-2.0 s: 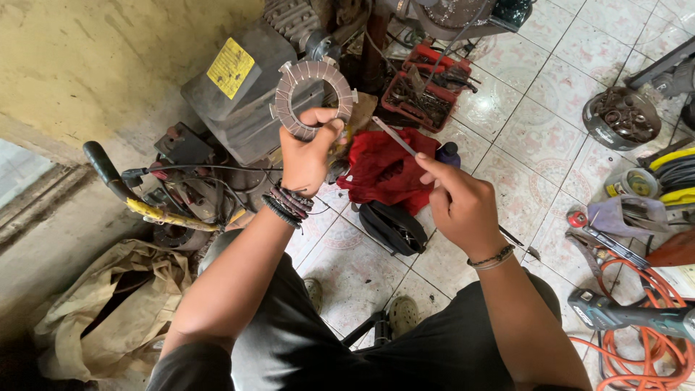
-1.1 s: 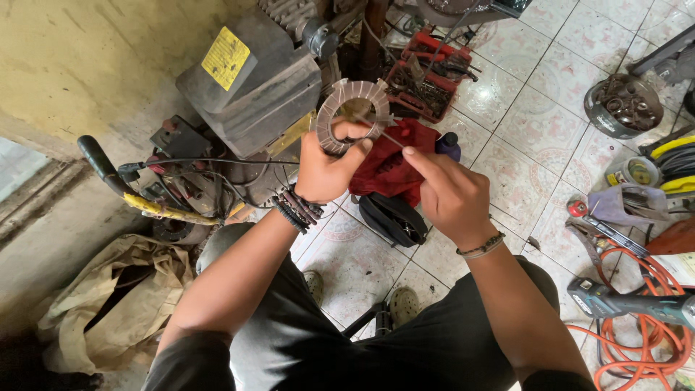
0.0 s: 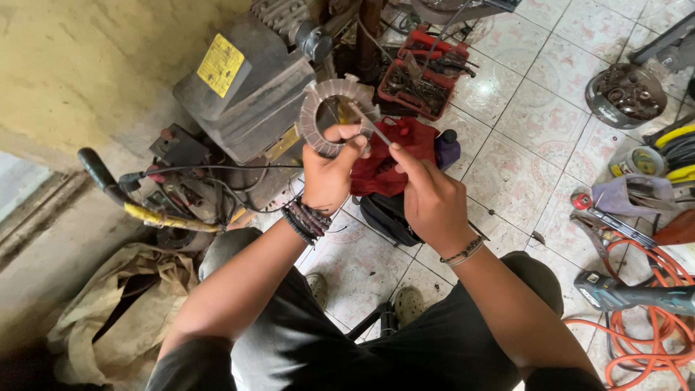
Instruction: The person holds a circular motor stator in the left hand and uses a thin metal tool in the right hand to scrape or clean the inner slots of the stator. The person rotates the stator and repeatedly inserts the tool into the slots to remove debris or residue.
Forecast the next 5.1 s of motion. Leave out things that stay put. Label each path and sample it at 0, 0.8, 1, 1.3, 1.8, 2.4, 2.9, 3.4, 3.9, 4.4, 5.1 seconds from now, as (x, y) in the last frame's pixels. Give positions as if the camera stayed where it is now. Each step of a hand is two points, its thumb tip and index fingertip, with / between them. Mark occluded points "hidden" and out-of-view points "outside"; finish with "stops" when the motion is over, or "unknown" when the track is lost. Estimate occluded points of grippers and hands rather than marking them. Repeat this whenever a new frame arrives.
segmented metal ring with outer tabs (stator): (338, 116) (361, 136) (338, 123) (341, 121) (339, 120) (313, 105) (330, 113) (331, 112) (334, 114) (344, 121) (323, 113)
left hand: (362, 137)/(364, 129) (385, 159)/(387, 151) (367, 143)/(370, 136) (366, 143)/(369, 138) (364, 139)/(364, 132) (341, 128)/(344, 122) (358, 134)/(361, 128) (358, 135)/(362, 130) (361, 136)/(362, 129) (369, 144)/(369, 136) (353, 133)/(354, 128)

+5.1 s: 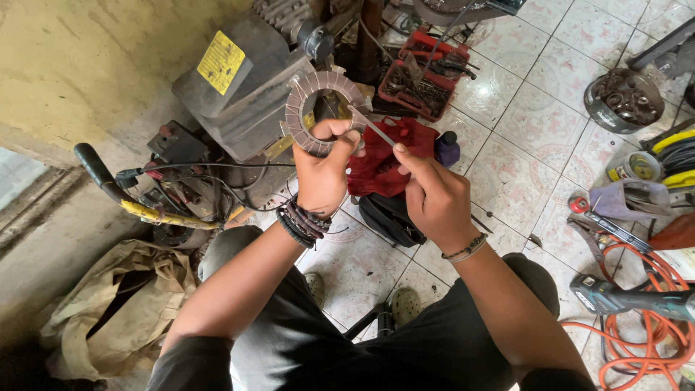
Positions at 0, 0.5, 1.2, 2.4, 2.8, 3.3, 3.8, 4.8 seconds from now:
segmented metal ring with outer tabs (stator): (325, 112) (334, 115) (296, 90) (340, 108) (336, 107) (343, 112) (334, 107) (340, 105)
thin flat metal blade tool: (375, 128) (375, 129) (373, 143) (382, 131) (382, 133) (381, 135) (385, 134) (385, 121)
left hand: (355, 133)/(356, 127) (361, 136)/(363, 131) (328, 114)/(329, 106) (357, 144)/(362, 137) (356, 141)/(359, 134) (361, 145)/(365, 138) (353, 140)/(358, 133) (366, 128)/(368, 120)
right hand: (419, 167)/(394, 148) (417, 170)/(391, 150) (422, 176)/(395, 161) (436, 164)/(406, 149) (439, 165)/(407, 150) (435, 166)/(404, 151) (437, 165)/(405, 150) (432, 160)/(404, 139)

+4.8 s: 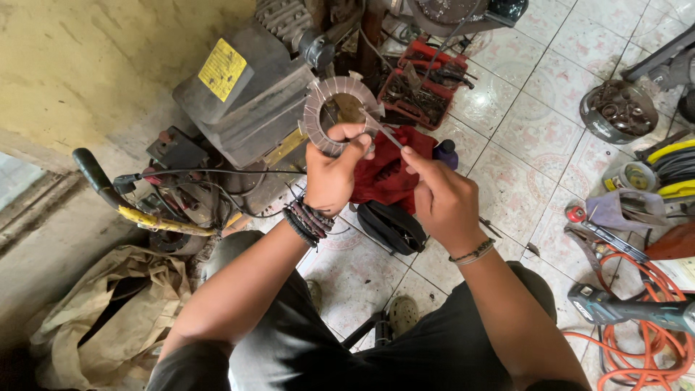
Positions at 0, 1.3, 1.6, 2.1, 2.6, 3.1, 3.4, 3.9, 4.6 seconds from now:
segmented metal ring with outer tabs (stator): (340, 114) (343, 118) (347, 123) (343, 125) (349, 128) (348, 173) stops
thin flat metal blade tool: (384, 131) (381, 133) (381, 135) (380, 139) (376, 136) (380, 183) (388, 186) (397, 180) (378, 174)
left hand: (366, 138)/(367, 130) (366, 140)/(370, 137) (369, 147)/(372, 142) (367, 146)/(369, 139) (372, 152)/(374, 144) (370, 190)/(370, 185) stops
right hand: (431, 171)/(404, 149) (422, 176)/(398, 155) (422, 179)/(398, 154) (421, 179)/(396, 159) (418, 177)/(393, 155) (419, 219)/(394, 195) (420, 221)/(402, 197) (435, 207)/(413, 192) (421, 212)/(395, 184)

